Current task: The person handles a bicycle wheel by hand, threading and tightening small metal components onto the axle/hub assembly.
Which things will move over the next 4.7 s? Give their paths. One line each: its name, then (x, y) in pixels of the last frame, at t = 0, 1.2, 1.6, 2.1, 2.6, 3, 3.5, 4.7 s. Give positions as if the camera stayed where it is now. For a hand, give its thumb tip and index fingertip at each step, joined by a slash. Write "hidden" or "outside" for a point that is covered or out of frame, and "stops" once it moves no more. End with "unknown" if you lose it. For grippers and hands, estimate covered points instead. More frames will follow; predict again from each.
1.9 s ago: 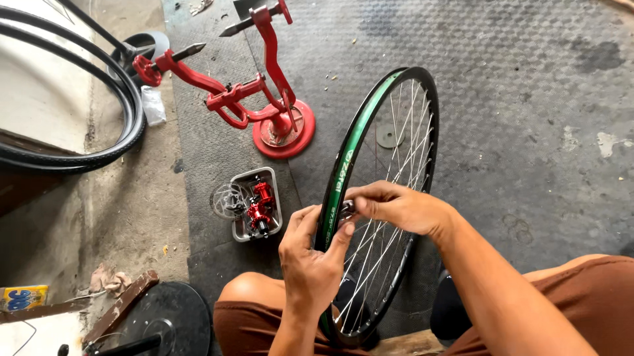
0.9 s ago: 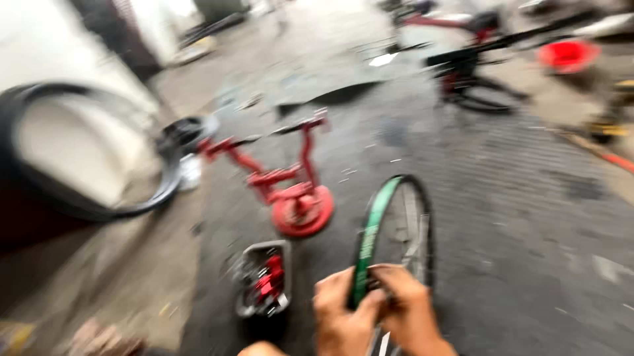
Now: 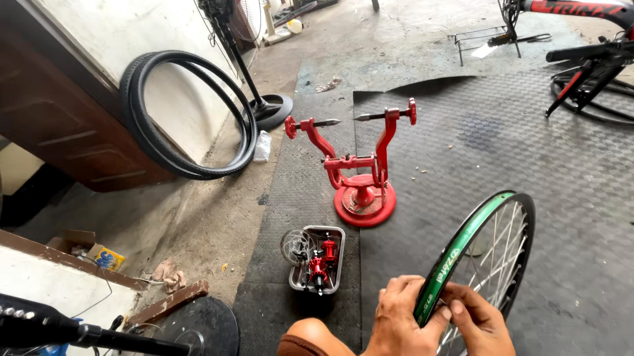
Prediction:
black spoked bicycle wheel with green rim tape: (477, 282) (480, 287) (475, 291) (467, 285) (463, 289) (465, 293) (458, 287) (483, 312)
small round metal spoke wrench: hidden hidden hidden (434, 298) (433, 314) (445, 307) (451, 309) (468, 302)
left hand: (447, 315)/(438, 294) (424, 302)/(417, 275) (436, 313)/(431, 283) (430, 307)/(424, 278) (435, 317)/(428, 286) (427, 313)/(420, 282) (418, 310)/(410, 284) (447, 332)/(444, 281)
right hand: (457, 296)/(443, 287) (467, 307)/(459, 296) (438, 292)/(426, 303) (440, 309)/(438, 283) (435, 296)/(422, 307) (451, 310)/(438, 297) (460, 323)/(451, 294) (455, 319)/(468, 281)

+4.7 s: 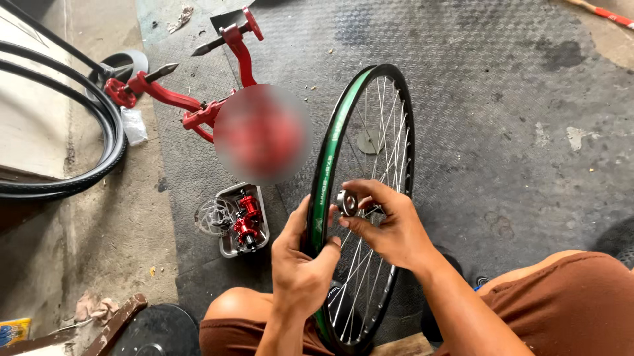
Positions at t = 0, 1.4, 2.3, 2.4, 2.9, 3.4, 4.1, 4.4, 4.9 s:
black spoked bicycle wheel with green rim tape: (363, 206) (374, 194) (387, 182) (386, 178) (392, 182) (387, 182) (391, 183) (390, 180) (396, 174)
small round metal spoke wrench: (348, 203) (341, 203) (358, 199) (355, 189) (358, 202) (359, 198) (364, 196) (370, 193) (363, 191)
left hand: (336, 239)/(323, 193) (336, 228)/(320, 185) (350, 213)/(335, 177) (346, 209)/(329, 175) (349, 215)/(339, 179) (352, 215)/(339, 169) (358, 216)/(341, 172) (365, 220)/(346, 175) (362, 215)/(347, 174)
right hand: (341, 223)/(342, 183) (342, 220)/(341, 187) (362, 204)/(350, 191) (360, 191)/(349, 184) (353, 183)/(344, 193) (355, 209)/(361, 180) (364, 199)/(356, 189) (375, 193)/(365, 188) (368, 180)/(366, 185)

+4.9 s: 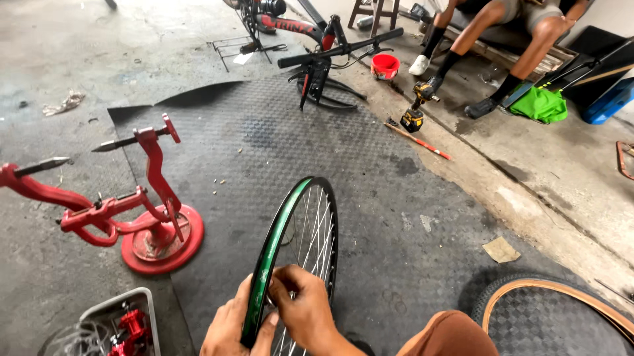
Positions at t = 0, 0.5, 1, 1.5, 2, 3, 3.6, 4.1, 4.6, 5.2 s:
black spoked bicycle wheel with green rim tape: (293, 277) (288, 281) (284, 286) (284, 292) (282, 288) (285, 287) (284, 287) (283, 288) (286, 292) (287, 280)
small round metal spoke wrench: (265, 299) (257, 299) (250, 299) (249, 308) (250, 304) (260, 301) (253, 299) (262, 303) (259, 308) (272, 306)
left hand: (265, 323)/(248, 283) (250, 308)/(234, 281) (247, 311)/(229, 286) (249, 310)/(230, 287) (246, 312)/(228, 286) (256, 308)/(239, 282) (254, 308)/(233, 282) (261, 313)/(242, 282) (255, 313)/(237, 293) (270, 315)/(253, 290)
right hand: (269, 288)/(268, 292) (257, 314)/(253, 294) (254, 297)/(244, 297) (257, 321)/(250, 296) (251, 313)/(243, 296) (260, 301)/(252, 289) (256, 318)/(254, 286) (259, 287)/(251, 296) (263, 294)/(249, 299) (278, 307)/(270, 297)

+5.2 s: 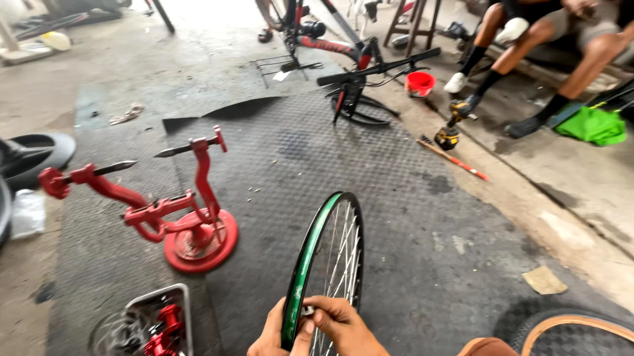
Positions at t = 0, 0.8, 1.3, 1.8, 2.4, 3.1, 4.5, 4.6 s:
black spoked bicycle wheel with green rim tape: (325, 287) (329, 287) (324, 287) (329, 290) (325, 334) (315, 332) (326, 294) (324, 295)
small round metal spoke wrench: (308, 311) (309, 316) (305, 316) (310, 318) (325, 277) (286, 330) (297, 315) (294, 311)
left hand: (307, 319)/(292, 293) (309, 326)/(297, 302) (303, 323)/(288, 301) (312, 341)/(298, 299) outside/(289, 307) outside/(269, 306) (289, 317)/(271, 289) (289, 318)/(269, 291)
right hand: (314, 312)/(307, 302) (311, 314)/(305, 304) (307, 324)/(300, 299) (309, 333)/(309, 303) (322, 291)/(323, 263) (280, 352)/(283, 311) (299, 310)/(293, 308) (298, 305)/(292, 304)

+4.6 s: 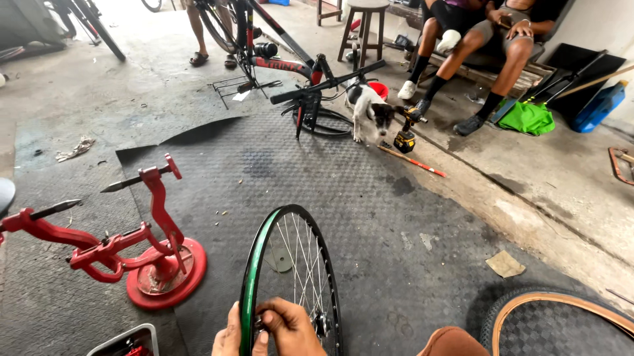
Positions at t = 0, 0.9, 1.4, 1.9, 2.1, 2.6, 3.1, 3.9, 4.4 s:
black spoked bicycle wheel with green rim tape: (291, 302) (288, 311) (283, 322) (285, 324) (284, 320) (284, 327) (280, 321) (278, 333) (283, 336)
small round metal spoke wrench: (259, 321) (257, 325) (265, 317) (267, 325) (264, 324) (268, 328) (272, 317) (265, 329) (278, 329)
left hand: (258, 331)/(235, 307) (259, 333)/(237, 304) (260, 336)/(242, 309) (265, 340)/(242, 313) (262, 336)/(242, 313) (258, 345)/(238, 317) (264, 338)/(244, 314) (258, 339)/(239, 320) (268, 346)/(252, 320)
right hand: (261, 315)/(256, 315) (257, 336)/(255, 309) (262, 328)/(255, 322) (261, 308)/(256, 313) (263, 319)/(262, 310) (265, 335)/(253, 325) (277, 306)/(263, 310) (263, 335)/(259, 309) (279, 327)/(267, 322)

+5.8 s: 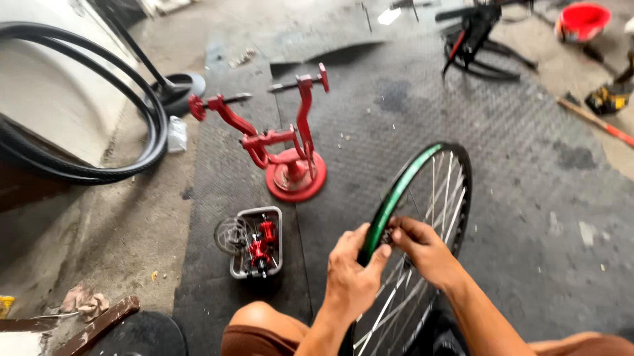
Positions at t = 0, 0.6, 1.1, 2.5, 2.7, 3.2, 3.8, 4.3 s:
small round metal spoke wrench: (387, 235) (375, 241) (385, 251) (381, 255) (380, 253) (382, 261) (372, 255) (373, 257)
left hand: (385, 249)/(377, 231) (377, 248)/(371, 232) (387, 260)/(379, 233) (387, 257)/(374, 236) (386, 257)/(374, 237) (394, 267)/(389, 248) (381, 262)/(374, 246) (383, 266)/(375, 249)
right hand: (392, 235)/(380, 233) (376, 257)/(376, 230) (382, 232)/(374, 239) (383, 265)/(380, 239) (382, 264)/(386, 240) (375, 242)/(369, 250) (375, 269)/(375, 246) (381, 250)/(366, 251)

